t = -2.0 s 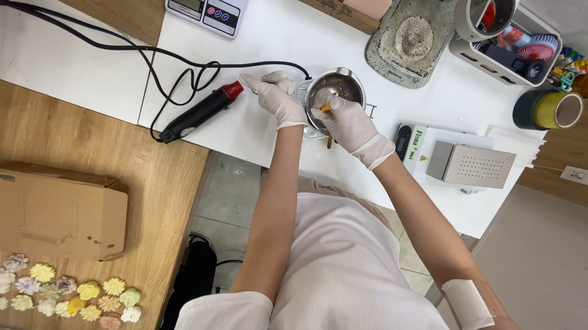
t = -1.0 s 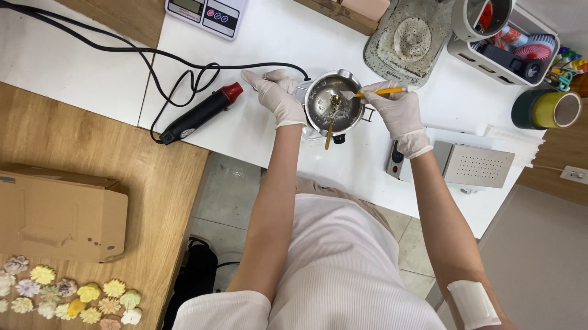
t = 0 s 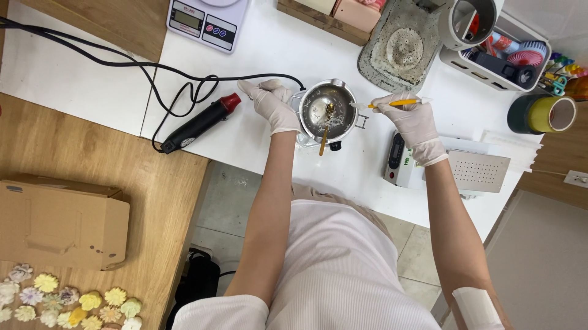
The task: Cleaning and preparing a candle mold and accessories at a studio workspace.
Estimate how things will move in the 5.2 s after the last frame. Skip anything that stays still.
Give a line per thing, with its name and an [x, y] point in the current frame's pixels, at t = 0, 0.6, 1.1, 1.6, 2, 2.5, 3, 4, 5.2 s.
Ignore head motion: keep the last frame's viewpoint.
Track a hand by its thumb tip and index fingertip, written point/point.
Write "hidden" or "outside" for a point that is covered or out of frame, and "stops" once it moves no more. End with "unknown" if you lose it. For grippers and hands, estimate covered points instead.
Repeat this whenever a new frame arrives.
yellow-handled scraper tool: [395, 104] [376, 97] [371, 102] [402, 110] [371, 90] [383, 87] [370, 83] [359, 143] [374, 138]
right hand: [379, 105]/[377, 103] [364, 103]/[365, 95] [359, 107]/[358, 104] [387, 112]/[386, 113] [361, 87]/[363, 93] [374, 81]/[373, 89] [358, 85]/[356, 87] [347, 139]/[351, 136] [366, 133]/[364, 132]

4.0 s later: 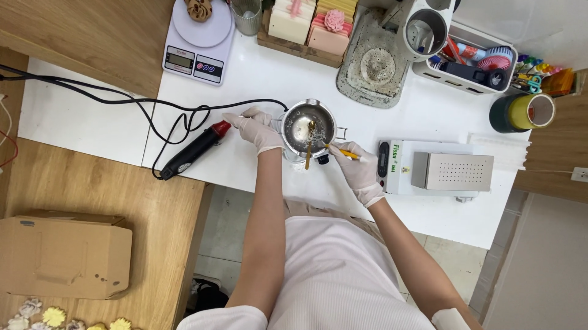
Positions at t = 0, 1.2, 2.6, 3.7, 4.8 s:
yellow-handled scraper tool: [344, 152] [357, 146] [348, 148] [384, 179] [457, 88]
right hand: [332, 149]/[336, 147] [349, 142]/[347, 141] [339, 145]/[339, 146] [375, 175]/[372, 174] [443, 79]/[438, 83]

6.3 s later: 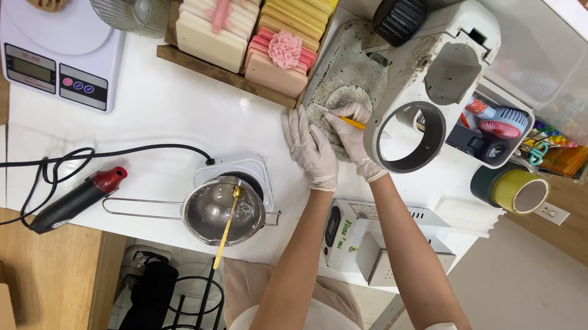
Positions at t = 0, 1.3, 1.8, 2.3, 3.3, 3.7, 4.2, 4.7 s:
yellow-handled scraper tool: [347, 120] [345, 118] [345, 121] [348, 104] [345, 128] [342, 142] [348, 162] [292, 240]
left hand: [313, 126]/[302, 107] [311, 127]/[301, 108] [310, 126]/[300, 108] [307, 127]/[299, 109] [317, 137]/[297, 116] [316, 137]/[297, 116] [320, 152]/[305, 127] [225, 267]/[233, 219]
right hand: [329, 115]/[334, 118] [325, 114]/[332, 116] [324, 120]/[331, 118] [326, 102]/[330, 104] [326, 124]/[332, 124] [318, 134]/[321, 133] [325, 152]/[329, 150] [267, 236]/[272, 233]

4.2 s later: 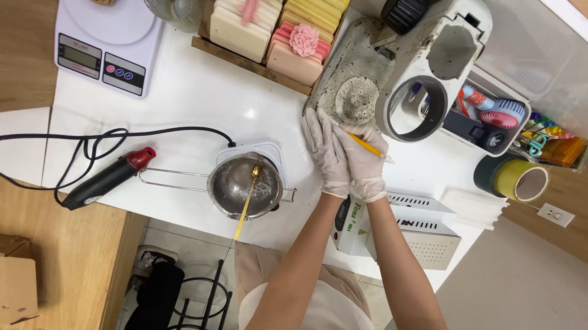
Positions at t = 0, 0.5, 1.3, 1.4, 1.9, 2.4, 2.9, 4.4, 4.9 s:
yellow-handled scraper tool: [361, 142] [313, 206] [273, 225] [276, 225] [289, 192] [309, 196] [354, 150] [320, 59] [329, 99]
left hand: [335, 131]/[320, 108] [253, 223]/[258, 185] [210, 198]/[248, 189] [197, 199]/[233, 185] [103, 162]/[157, 140] [109, 157]/[156, 158] [57, 196]/[116, 157] [43, 226]/[78, 197] [238, 51]/[245, 75]
right hand: [339, 133]/[343, 131] [289, 202]/[293, 199] [251, 218]/[245, 209] [250, 215]/[245, 204] [264, 186]/[261, 176] [286, 191]/[283, 180] [339, 144]/[337, 136] [308, 67]/[326, 72] [312, 91]/[325, 95]

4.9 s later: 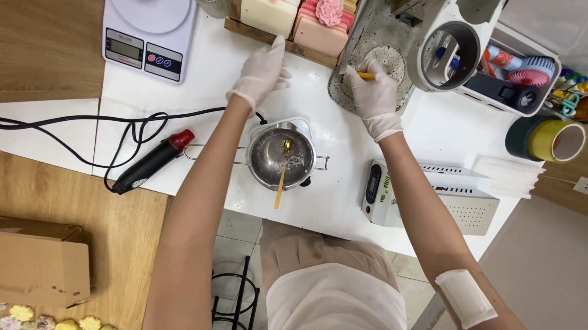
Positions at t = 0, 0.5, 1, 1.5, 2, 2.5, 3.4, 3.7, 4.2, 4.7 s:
yellow-handled scraper tool: [364, 75] [350, 71] [343, 110] [329, 126] [326, 119] [325, 120] [323, 119] [322, 115] [326, 111] [328, 111]
left hand: [280, 37]/[284, 61] [282, 32]/[288, 50] [285, 58]/[285, 69] [288, 101]/[292, 71] [289, 101]/[293, 68] [289, 104]/[294, 67] [289, 110]/[293, 70] [290, 110]/[294, 73] [296, 108]/[301, 76] [296, 104]/[302, 77]
right hand: [348, 69]/[359, 72] [336, 68]/[344, 71] [334, 104]/[335, 103] [330, 126]/[326, 107] [328, 119]/[325, 105] [321, 115]/[323, 106] [323, 117]/[321, 102] [317, 113]/[318, 103] [317, 103]/[322, 102] [317, 106]/[322, 104]

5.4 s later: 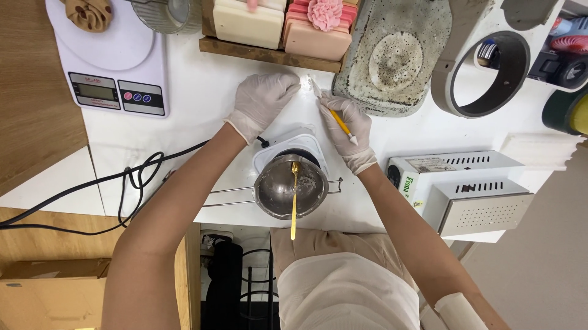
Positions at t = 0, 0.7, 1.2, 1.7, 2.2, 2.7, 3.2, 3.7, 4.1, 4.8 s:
yellow-handled scraper tool: [334, 114] [335, 114] [335, 113] [336, 114] [335, 117] [325, 121] [334, 116] [328, 119] [322, 126] [338, 128]
left hand: [299, 87]/[295, 77] [295, 77]/[286, 87] [284, 101]/[300, 79] [286, 96]/[286, 69] [296, 95]/[306, 70] [298, 106]/[307, 69] [298, 109]/[304, 70] [296, 127]/[297, 76] [308, 134]/[300, 80] [306, 137]/[300, 71]
right hand: [321, 108]/[328, 106] [320, 107]/[328, 105] [321, 107]/[328, 105] [321, 109]/[329, 107] [324, 109]/[332, 108] [316, 110]/[323, 109] [323, 106]/[329, 105] [317, 109]/[324, 109] [309, 112]/[318, 112] [315, 112]/[323, 114]

